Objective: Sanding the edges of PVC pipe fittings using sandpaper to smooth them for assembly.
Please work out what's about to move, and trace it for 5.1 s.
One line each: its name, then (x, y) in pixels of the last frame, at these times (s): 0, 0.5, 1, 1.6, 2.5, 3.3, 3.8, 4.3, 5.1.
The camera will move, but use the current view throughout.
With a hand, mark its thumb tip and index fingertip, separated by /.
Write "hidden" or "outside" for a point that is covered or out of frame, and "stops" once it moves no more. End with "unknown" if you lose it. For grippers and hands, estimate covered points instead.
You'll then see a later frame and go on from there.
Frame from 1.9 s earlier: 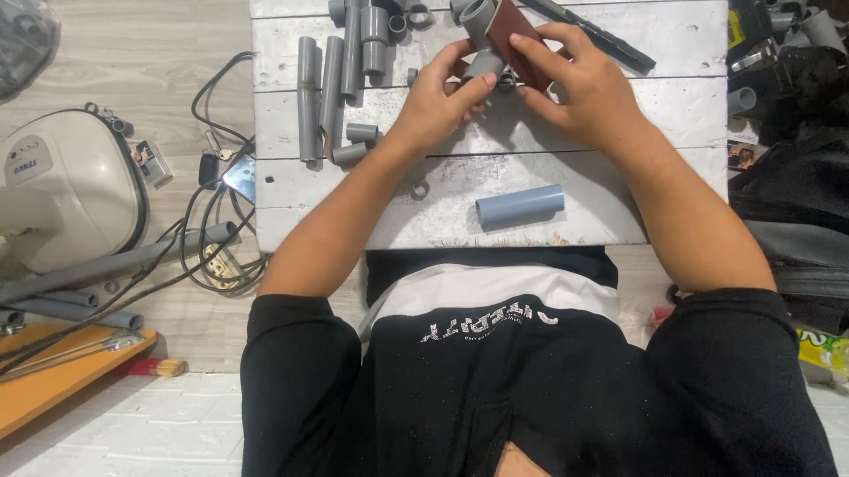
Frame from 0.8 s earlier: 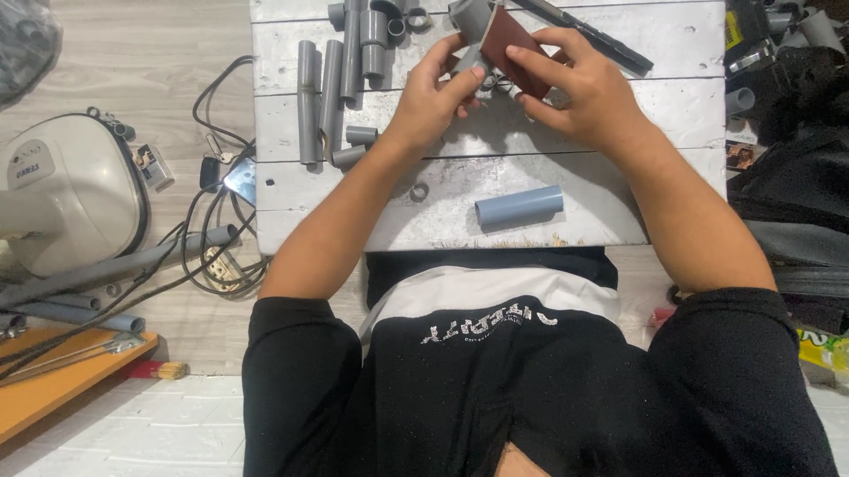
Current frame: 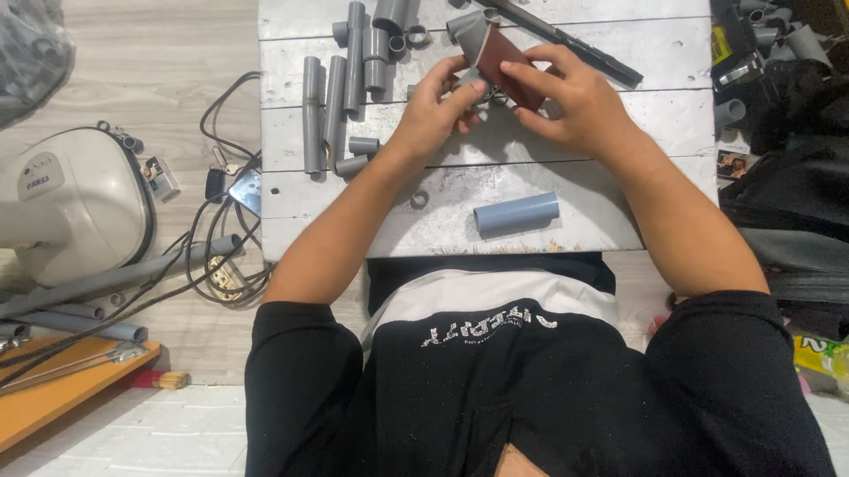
gray PVC elbow fitting: (471, 56) (469, 53) (472, 53) (471, 52) (475, 65) (470, 74) (469, 51) (467, 71) (481, 77)
left hand: (482, 83)/(478, 60) (468, 72)/(464, 51) (471, 74)/(467, 55) (470, 75)/(469, 52) (491, 96)/(483, 67) (486, 89)/(481, 63) (466, 71)/(464, 47) (482, 84)/(473, 53) (485, 88)/(467, 68)

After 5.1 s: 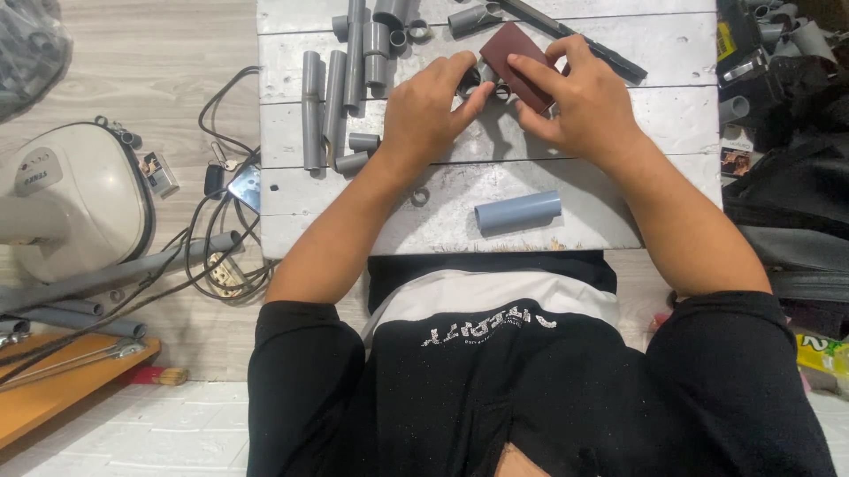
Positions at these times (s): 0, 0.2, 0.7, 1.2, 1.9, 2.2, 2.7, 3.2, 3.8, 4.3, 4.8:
gray PVC elbow fitting: (483, 73) (486, 73) (494, 71) (498, 72) (496, 63) (498, 55) (503, 48) (501, 43) (497, 50) (481, 40) (479, 61)
folded reddish-brown sandpaper: (517, 62) (522, 60) (540, 45) (539, 52) (542, 47) (550, 39) (549, 29) (537, 35) (526, 46) (528, 57) (525, 41)
left hand: (487, 84)/(469, 63) (489, 87)/(474, 64) (488, 82)/(477, 69) (494, 87)/(483, 66) (486, 80)/(477, 54) (483, 79)/(477, 50) (485, 84)/(480, 57) (477, 81)/(475, 51) (475, 75)/(470, 56) (455, 55)/(452, 68) (463, 60)/(470, 75)
right hand: (520, 102)/(515, 59) (522, 98)/(520, 52) (540, 75)/(539, 32) (545, 77)/(533, 38) (550, 72)/(536, 35) (553, 67)/(544, 26) (562, 55)/(550, 16) (548, 68)/(526, 36) (542, 78)/(531, 35) (536, 88)/(531, 32) (533, 79)/(525, 39)

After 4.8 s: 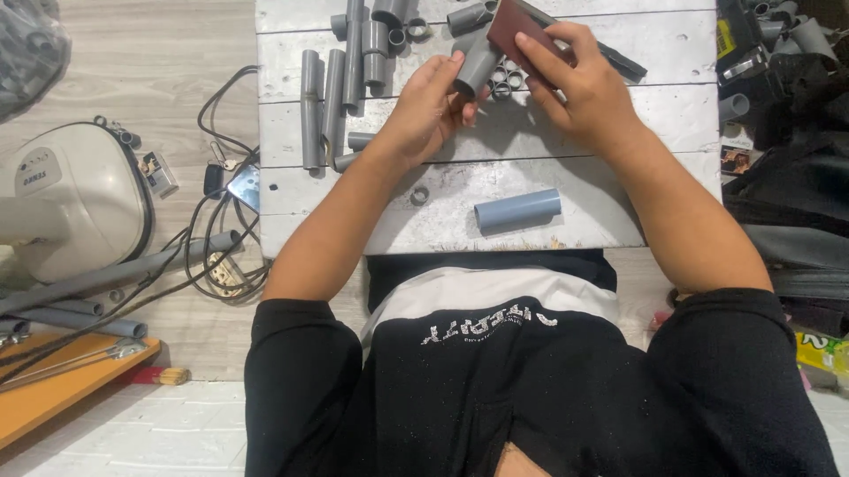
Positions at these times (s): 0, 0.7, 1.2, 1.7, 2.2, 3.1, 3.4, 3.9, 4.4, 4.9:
gray PVC elbow fitting: (478, 60) (479, 49) (476, 69) (471, 67) (470, 64) (470, 64) (462, 67) (473, 89) (477, 84) (493, 56)
folded reddish-brown sandpaper: (524, 40) (518, 39) (521, 32) (539, 25) (552, 17) (533, 31) (506, 48) (517, 58) (529, 49) (542, 61)
left hand: (461, 58)/(469, 74) (454, 58)/(472, 58) (453, 54)/(472, 68) (442, 45)/(457, 71) (440, 42)/(456, 69) (432, 34)/(459, 70) (432, 36)/(452, 68) (465, 57)/(448, 78) (457, 53)/(451, 72) (477, 69)/(459, 58)
right hand: (532, 78)/(524, 38) (533, 76)/(524, 35) (533, 73)/(526, 32) (545, 59)/(544, 17) (562, 41)/outside (541, 66)/(541, 21) (517, 82)/(510, 38) (519, 87)/(512, 48) (536, 78)/(526, 44) (531, 71)/(520, 42)

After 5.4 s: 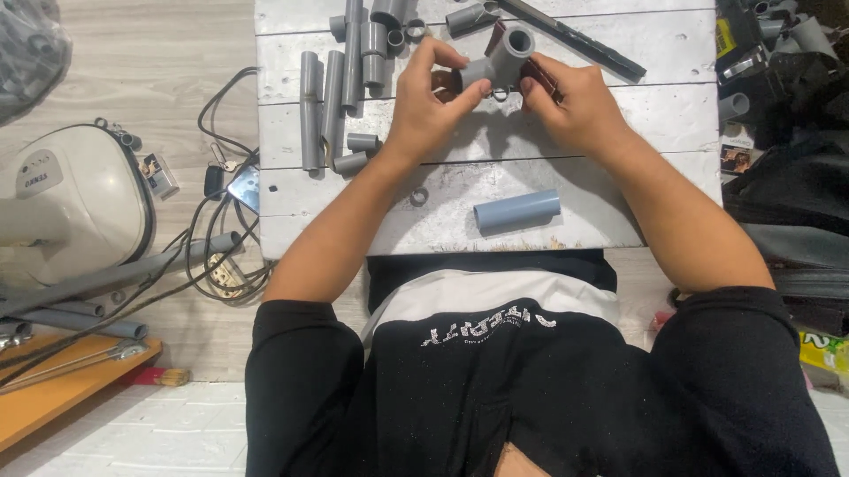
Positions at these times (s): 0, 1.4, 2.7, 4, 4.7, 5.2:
gray PVC elbow fitting: (496, 62) (482, 48) (480, 46) (471, 64) (438, 36) (451, 82)
folded reddish-brown sandpaper: (533, 69) (526, 60) (528, 59) (528, 54) (519, 62) (537, 45)
left hand: (486, 83)/(462, 70) (481, 74)/(450, 71) (470, 60)/(439, 63) (463, 65)/(456, 49) (412, 25)/(404, 16) (440, 39)/(441, 19)
right hand: (526, 82)/(523, 88) (518, 95)/(522, 39) (524, 90)/(521, 43) (537, 82)/(520, 37) (540, 89)/(517, 41) (548, 68)/(535, 25)

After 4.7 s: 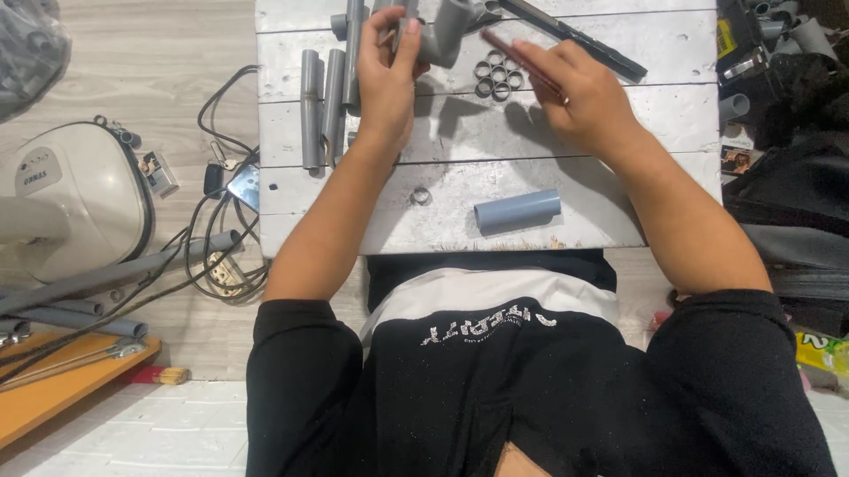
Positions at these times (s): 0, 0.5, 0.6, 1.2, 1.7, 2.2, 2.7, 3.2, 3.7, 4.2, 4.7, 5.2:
gray PVC elbow fitting: (440, 36) (453, 82) (458, 85) (477, 84) (483, 90) (484, 93) (487, 96) (487, 103) (481, 95) (472, 85) (469, 81) (477, 90)
folded reddish-brown sandpaper: (521, 62) (539, 45) (539, 45) (533, 50) (524, 65) (521, 64) (521, 64) (517, 69) stops
left hand: (414, 25)/(406, 15) (443, 38)/(444, 18) (465, 54)/(456, 32) (492, 89)/(467, 74) (495, 86)/(484, 70) (496, 89)/(486, 72) (499, 93)/(491, 75) (503, 106)/(492, 87) (495, 95)/(488, 75) (484, 76)/(479, 66) (481, 74)/(477, 60) (491, 84)/(484, 72)
right hand: (542, 89)/(519, 41) (550, 68)/(538, 25) (550, 68)/(538, 24) (546, 72)/(535, 31) (528, 93)/(515, 45) (529, 92)/(513, 46) (528, 92)/(516, 47) (533, 104)/(511, 49) (523, 105)/(510, 52) stops

